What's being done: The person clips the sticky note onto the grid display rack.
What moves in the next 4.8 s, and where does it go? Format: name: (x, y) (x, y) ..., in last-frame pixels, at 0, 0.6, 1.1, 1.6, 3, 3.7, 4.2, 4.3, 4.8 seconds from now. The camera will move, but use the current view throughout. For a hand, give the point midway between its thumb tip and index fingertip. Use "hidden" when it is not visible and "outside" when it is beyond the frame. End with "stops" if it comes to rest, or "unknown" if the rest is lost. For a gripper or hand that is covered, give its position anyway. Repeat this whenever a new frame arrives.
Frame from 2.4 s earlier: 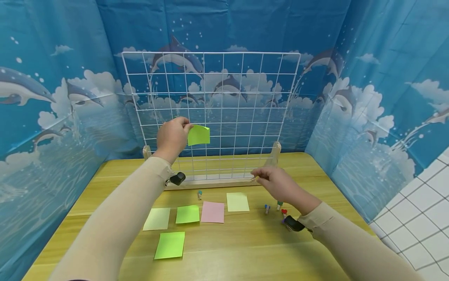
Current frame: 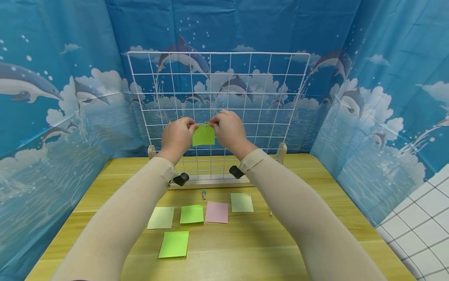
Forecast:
left hand: (204, 126) (204, 126) (203, 126) (204, 126) (203, 125) (201, 130) (200, 140) (199, 143) (194, 151)
right hand: (217, 124) (214, 124) (212, 122) (212, 121) (212, 122) (211, 124) (216, 126) (218, 127) (227, 136)

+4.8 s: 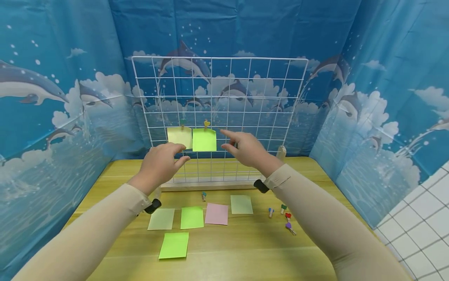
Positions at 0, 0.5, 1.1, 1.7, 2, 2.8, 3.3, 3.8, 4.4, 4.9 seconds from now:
left hand: (195, 153) (191, 160) (184, 171) (182, 178) (181, 184) (176, 198) (175, 201) (173, 206) (171, 212) (169, 212)
right hand: (227, 139) (237, 150) (251, 163) (261, 175) (265, 180) unknown

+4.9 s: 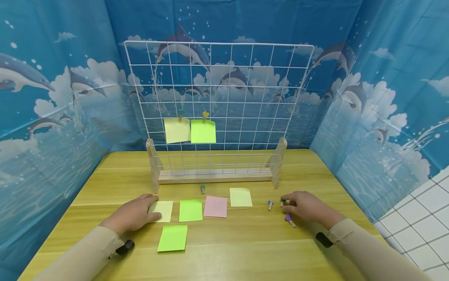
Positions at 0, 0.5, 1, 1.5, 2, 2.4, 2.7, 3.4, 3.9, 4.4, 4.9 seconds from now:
pale yellow sticky note: (160, 212) (160, 212) (160, 212) (160, 212) (160, 212) (160, 212) (160, 212) (160, 212) (160, 212) (161, 204) (181, 185)
left hand: (167, 206) (167, 207) (167, 208) (167, 208) (167, 208) (167, 208) (167, 209) (167, 209) (168, 209) (165, 196) (182, 175)
right hand: (288, 204) (288, 201) (296, 210) (295, 211) (296, 212) (296, 212) (296, 212) (296, 212) (297, 212) (298, 212) (301, 205)

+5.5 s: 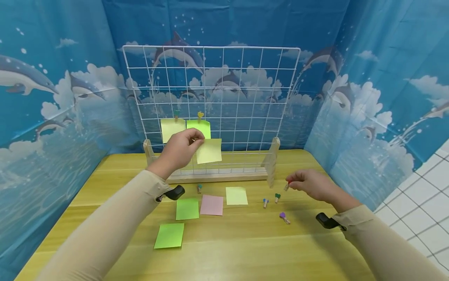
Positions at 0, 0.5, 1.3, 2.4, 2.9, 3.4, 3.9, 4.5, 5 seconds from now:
pale yellow sticky note: (208, 151) (218, 136) (222, 130) stops
red heart clothespin: (288, 185) (284, 172) (266, 149) (235, 119) (231, 117) stops
left hand: (211, 141) (221, 126) (225, 117) stops
right hand: (294, 184) (288, 172) (274, 148) (241, 118) (237, 115) (234, 116) stops

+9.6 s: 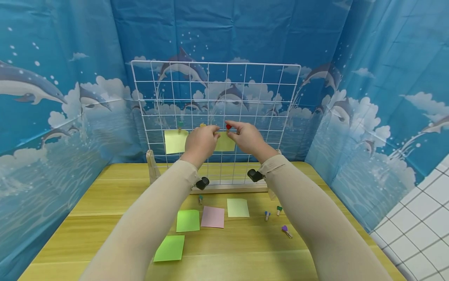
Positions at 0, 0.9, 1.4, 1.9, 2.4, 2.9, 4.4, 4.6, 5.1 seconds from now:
left hand: (227, 131) (222, 144) (210, 153) (202, 160) (199, 165) (199, 173) (192, 193) (192, 196) (193, 200)
right hand: (232, 127) (238, 129) (248, 137) (253, 146) (259, 154) (266, 166) (281, 187) (282, 190) (284, 196)

